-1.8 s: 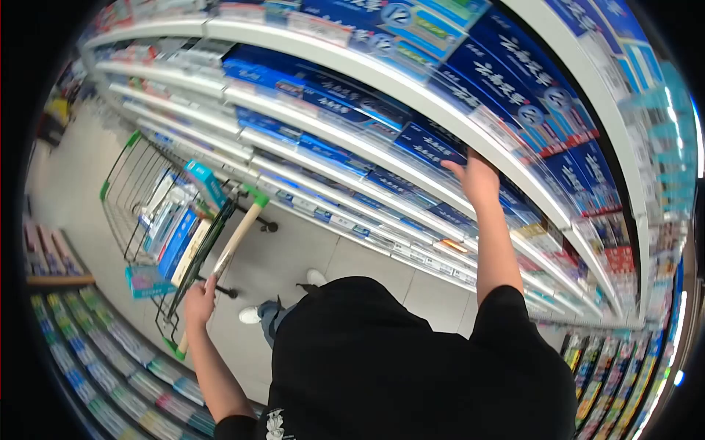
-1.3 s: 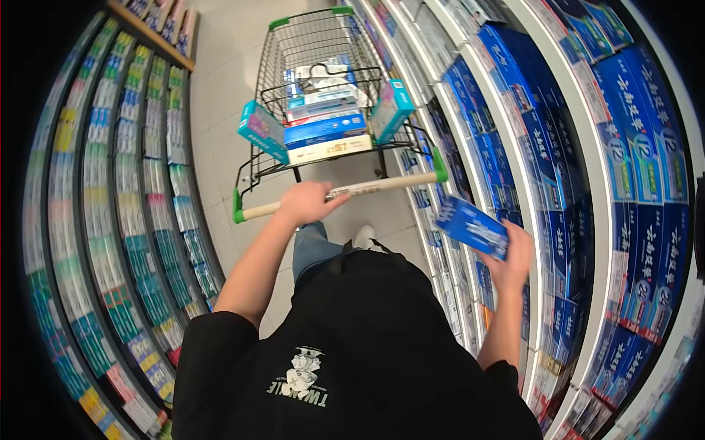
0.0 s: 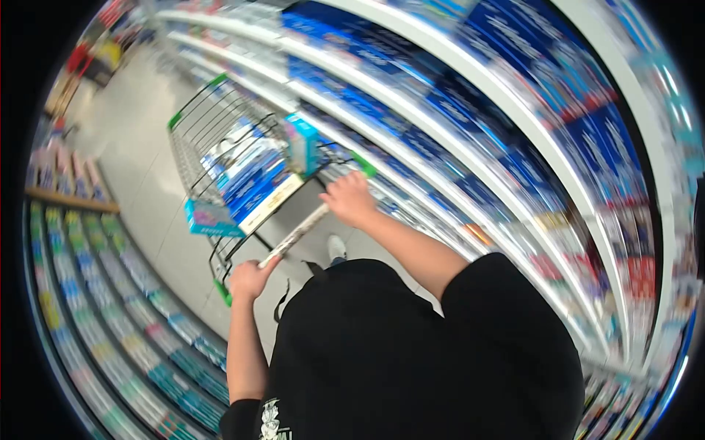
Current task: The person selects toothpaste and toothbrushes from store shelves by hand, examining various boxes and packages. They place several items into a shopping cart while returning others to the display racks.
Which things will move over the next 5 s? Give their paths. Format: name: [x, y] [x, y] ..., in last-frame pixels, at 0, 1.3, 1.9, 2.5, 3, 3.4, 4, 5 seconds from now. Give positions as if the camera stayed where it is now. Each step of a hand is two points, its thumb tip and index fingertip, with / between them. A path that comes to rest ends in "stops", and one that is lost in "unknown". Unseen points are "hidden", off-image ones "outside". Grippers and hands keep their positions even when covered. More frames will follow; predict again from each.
shopping cart with green corners: [251, 176] [302, 252] [342, 263] [367, 278] [379, 297] [374, 307] [378, 296] [393, 280]
gold and white toothpaste box: hidden [564, 213] [564, 213] [560, 210] [529, 258] [433, 267] [403, 245] [411, 255]
left hand: [278, 259]/[258, 276] [336, 334]/[312, 343] [361, 336]/[342, 348] [389, 344]/[370, 355] [412, 354]/[387, 364] [418, 359]/[395, 368] stops
right hand: [322, 198]/[332, 192] [486, 216]/[501, 199] [527, 186]/[542, 158] [559, 237]/[576, 226] [533, 273]/[550, 268] [450, 292]/[454, 270] [421, 272]/[412, 256] [579, 267]/[596, 259]

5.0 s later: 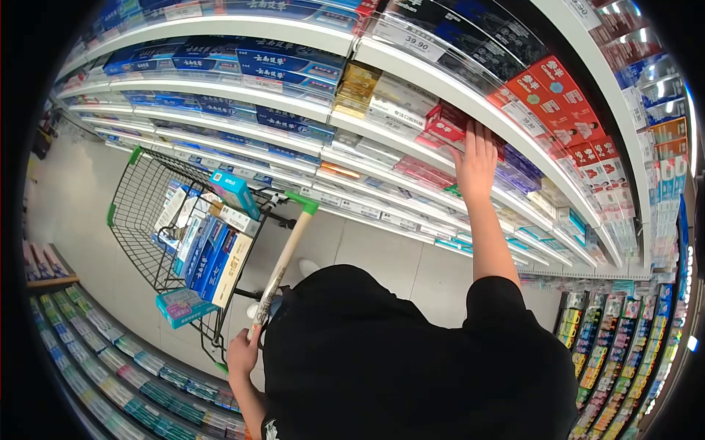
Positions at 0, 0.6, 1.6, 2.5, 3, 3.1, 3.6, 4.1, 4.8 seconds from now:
shopping cart with green corners: [196, 240] [167, 277] [171, 271] [204, 236] [229, 257] [234, 264] [274, 297] [302, 312] [304, 338]
red toothpaste box: [457, 128] [306, 256] [212, 278] [200, 296] stops
purple toothpaste box: [520, 167] [520, 167] [520, 167] [520, 167] [520, 167] [520, 167] [520, 167] [520, 167] [509, 157]
left hand: [259, 327]/[251, 341] [282, 316]/[245, 277] [211, 309]/[195, 312] [236, 316]/[239, 323] [254, 331]/[259, 336] [262, 336]/[265, 340] [307, 357]/[305, 361] [360, 365]/[340, 372] [383, 370]/[361, 375]
right hand: [454, 147]/[471, 123] [303, 267]/[283, 256] [266, 259]/[274, 256] [260, 255]/[280, 243] [287, 273]/[299, 262] [296, 277]/[307, 267] [336, 294]/[343, 286] [416, 251]/[421, 236] [514, 179]/[528, 164]

